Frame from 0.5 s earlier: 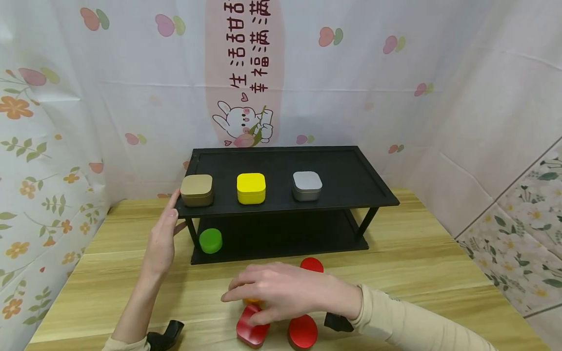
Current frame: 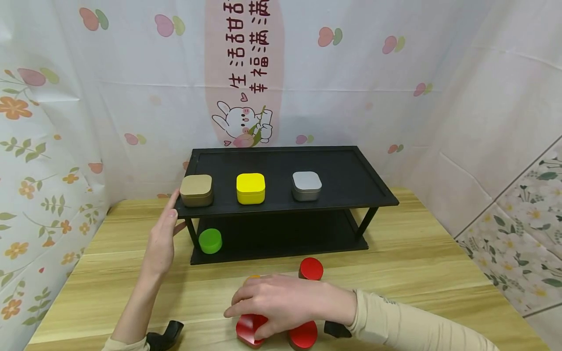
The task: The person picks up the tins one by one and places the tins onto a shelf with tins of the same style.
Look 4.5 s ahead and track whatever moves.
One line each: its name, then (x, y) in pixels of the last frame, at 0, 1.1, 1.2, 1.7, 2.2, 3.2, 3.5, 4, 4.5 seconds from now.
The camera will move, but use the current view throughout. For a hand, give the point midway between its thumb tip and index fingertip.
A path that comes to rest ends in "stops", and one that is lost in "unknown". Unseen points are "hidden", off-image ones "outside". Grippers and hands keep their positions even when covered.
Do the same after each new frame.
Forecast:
red square tin: (252, 329) (252, 330) (252, 330) (251, 330) (253, 321) (278, 285) (289, 274) (309, 259) (328, 243)
right hand: (242, 332) (251, 335) (252, 334) (251, 335) (252, 324) (280, 287) (290, 278) (309, 261) (329, 246)

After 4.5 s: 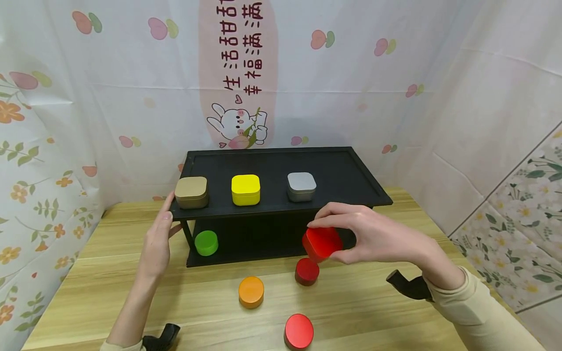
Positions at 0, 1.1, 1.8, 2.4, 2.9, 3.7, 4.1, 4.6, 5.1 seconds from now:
red square tin: (322, 243) (353, 204) (357, 190) (354, 184) stops
right hand: (323, 245) (356, 205) (357, 190) (354, 183) (352, 181) (352, 181) (354, 179) (360, 173) (363, 177)

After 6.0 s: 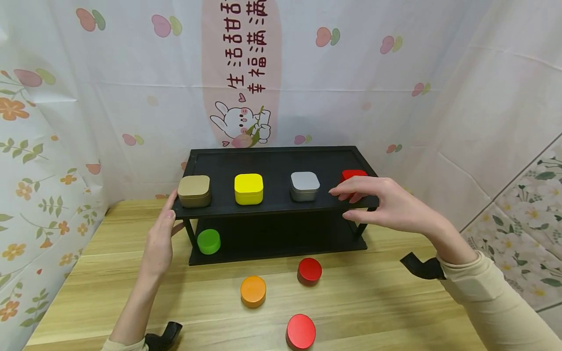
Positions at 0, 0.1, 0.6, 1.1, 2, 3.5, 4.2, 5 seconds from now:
red round tin: (309, 271) (309, 271) (309, 271) (309, 271) (309, 271) (310, 270) (309, 267) (288, 256)
right hand: (343, 208) (341, 211) (329, 230) (319, 245) (312, 259) (307, 273) (305, 271) (285, 258)

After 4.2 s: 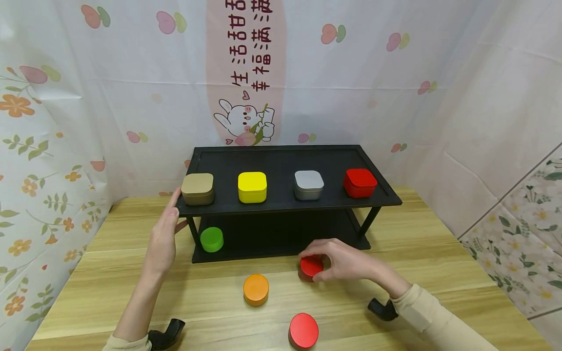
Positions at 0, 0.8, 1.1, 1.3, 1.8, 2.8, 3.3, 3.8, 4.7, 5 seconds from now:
red round tin: (312, 266) (291, 255) (282, 249) (277, 247) (268, 240) (255, 234) stops
right hand: (308, 270) (288, 257) (279, 252) (274, 249) (265, 242) (252, 235) (251, 236) (251, 236) (257, 231) (264, 231)

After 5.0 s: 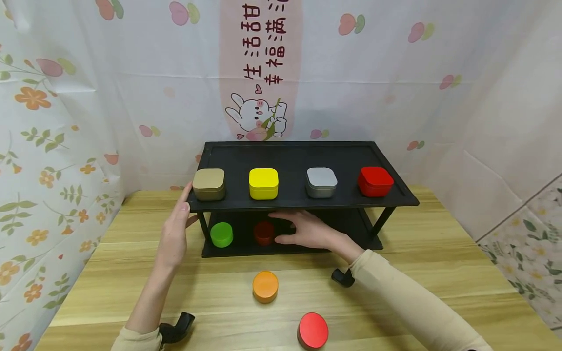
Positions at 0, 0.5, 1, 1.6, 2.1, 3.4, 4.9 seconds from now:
right hand: (274, 228) (287, 233) (295, 238) (300, 251) (302, 262) (310, 288) (309, 331)

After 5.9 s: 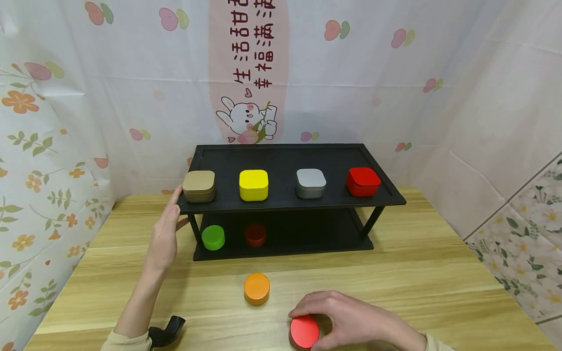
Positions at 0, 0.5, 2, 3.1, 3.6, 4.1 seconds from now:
red round tin: (304, 331) (304, 331) (307, 283) (310, 250) (309, 241) (308, 236)
right hand: (300, 336) (300, 336) (306, 285) (308, 251) (308, 242) (307, 235)

